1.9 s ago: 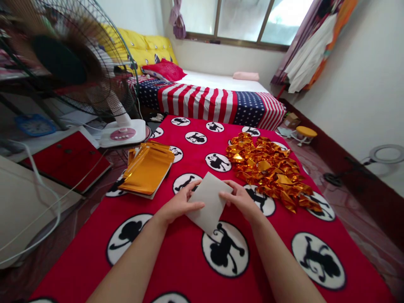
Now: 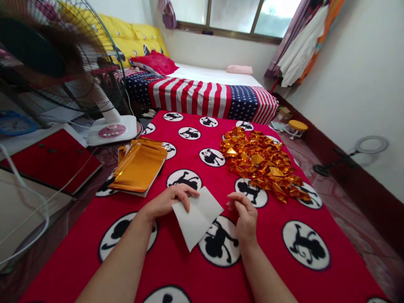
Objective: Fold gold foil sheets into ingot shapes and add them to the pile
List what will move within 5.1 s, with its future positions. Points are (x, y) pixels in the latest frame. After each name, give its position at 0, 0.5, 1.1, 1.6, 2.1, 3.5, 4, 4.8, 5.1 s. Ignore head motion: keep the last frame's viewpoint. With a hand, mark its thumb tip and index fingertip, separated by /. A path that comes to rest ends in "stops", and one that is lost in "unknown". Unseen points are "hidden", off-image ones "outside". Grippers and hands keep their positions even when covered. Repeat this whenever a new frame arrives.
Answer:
gold foil sheet with white back: (196, 216) (195, 216) (214, 179) (209, 189) (206, 187) (195, 205) (198, 205) (194, 207) (194, 208)
left hand: (190, 206)/(189, 213) (192, 206)/(189, 212) (187, 183)/(189, 175) (189, 183)/(190, 179) (186, 178)/(184, 190) (184, 197)/(184, 199) (192, 196)/(196, 184) (191, 189)/(195, 189) (191, 189)/(195, 189)
right hand: (236, 203)/(230, 199) (213, 207)/(216, 194) (228, 188)/(232, 187) (209, 211)/(210, 213) (199, 213)/(199, 204) (216, 193)/(219, 180) (214, 191)/(216, 190) (202, 190)/(200, 188) (199, 191)/(198, 189)

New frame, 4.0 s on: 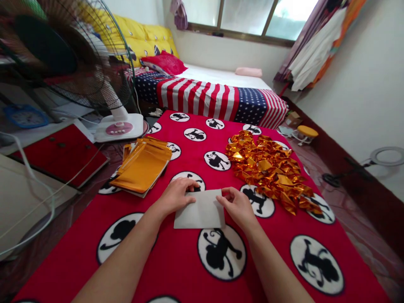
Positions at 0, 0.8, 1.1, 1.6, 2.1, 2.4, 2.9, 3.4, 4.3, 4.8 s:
left hand: (195, 200)/(199, 188) (194, 193)/(198, 193) (195, 193)/(198, 193) (194, 192)/(197, 193) (194, 192)/(197, 194) (194, 192)/(196, 194) (197, 191)/(196, 192) (197, 192)/(197, 193) (203, 192)/(199, 192) (202, 193)/(199, 192)
right hand: (218, 196)/(220, 195) (206, 194)/(203, 192) (202, 195)/(201, 193) (202, 194)/(201, 195) (204, 194)/(201, 195) (204, 194)/(200, 196) (203, 193)/(200, 196) (210, 195)/(206, 196) (210, 195)/(206, 197) (217, 195)/(213, 198)

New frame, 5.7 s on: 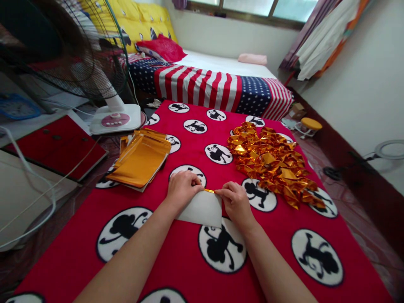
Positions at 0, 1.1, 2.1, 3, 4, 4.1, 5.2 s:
gold foil sheet with white back: (203, 208) (206, 224) (207, 160) (219, 168) stops
left hand: (202, 187)/(199, 186) (210, 199)/(205, 207) (201, 172)/(196, 173) (206, 179)/(208, 182) (212, 182)/(209, 189) (211, 182)/(209, 189) (208, 179)/(208, 189)
right hand: (221, 191)/(215, 193) (214, 189)/(215, 191) (211, 182)/(213, 180) (216, 181)/(216, 191) (214, 182)/(213, 187) (215, 181)/(214, 187) (228, 181)/(218, 184)

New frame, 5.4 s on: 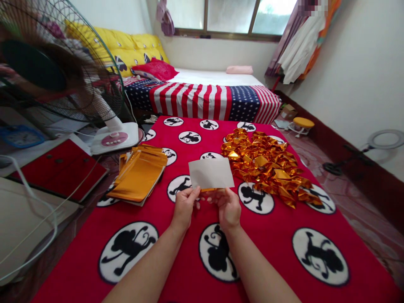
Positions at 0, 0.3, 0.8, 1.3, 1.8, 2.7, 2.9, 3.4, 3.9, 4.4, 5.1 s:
gold foil sheet with white back: (211, 174) (213, 175) (216, 176) (206, 187) (208, 198) (213, 196) (213, 195) (215, 203) stops
left hand: (202, 187)/(203, 196) (203, 188)/(204, 200) (197, 184)/(200, 193) (184, 179)/(183, 184) (194, 181)/(192, 183) (200, 192)/(203, 185) (201, 202)/(205, 194) (201, 202)/(205, 198) stops
right hand: (227, 186)/(213, 191) (209, 188)/(209, 191) (218, 185)/(211, 194) (207, 207)/(208, 215) (216, 227)/(212, 228) (217, 230)/(207, 223) (216, 223)/(209, 222) (203, 185)/(200, 186) (202, 180)/(201, 179) (203, 171)/(204, 171) (202, 182)/(203, 181)

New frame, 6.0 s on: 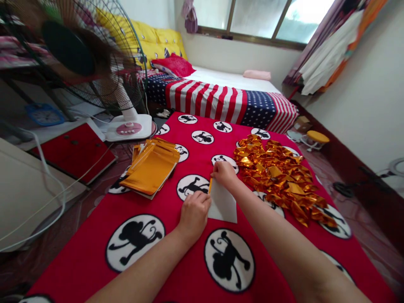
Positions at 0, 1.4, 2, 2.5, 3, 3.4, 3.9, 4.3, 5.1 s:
left hand: (210, 202)/(213, 203) (211, 181)/(213, 178) (211, 182)/(213, 179) (210, 181)/(213, 178) (202, 172)/(205, 169) (204, 189)/(210, 184) (200, 197)/(210, 189) (205, 200)/(216, 201) (208, 196)/(209, 194)
right hand: (212, 176)/(213, 175) (209, 197)/(210, 199) (210, 198)/(212, 200) (210, 194)/(210, 196) (233, 206)/(230, 207) (241, 215)/(238, 203) (238, 217)/(231, 204) (236, 218)/(231, 204) (228, 198)/(232, 200)

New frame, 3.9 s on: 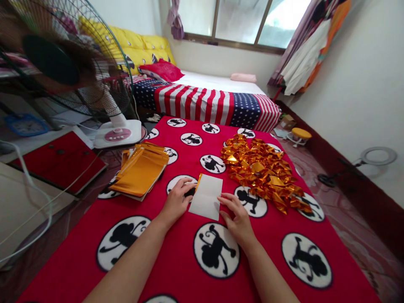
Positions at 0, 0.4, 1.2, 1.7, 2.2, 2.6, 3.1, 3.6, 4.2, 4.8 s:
left hand: (189, 195)/(198, 187) (193, 198)/(203, 197) (197, 194)/(198, 192) (197, 195)/(195, 184) (197, 189)/(198, 192) (201, 195)/(200, 190) (201, 193)/(200, 192) stops
right hand: (224, 210)/(217, 199) (223, 211)/(217, 199) (216, 194)/(219, 195) (213, 194)/(216, 197) (214, 191)/(221, 203) (214, 192)/(220, 202) (214, 191)/(220, 202) (214, 191)/(220, 203) (217, 190)/(216, 197) (218, 190)/(218, 196)

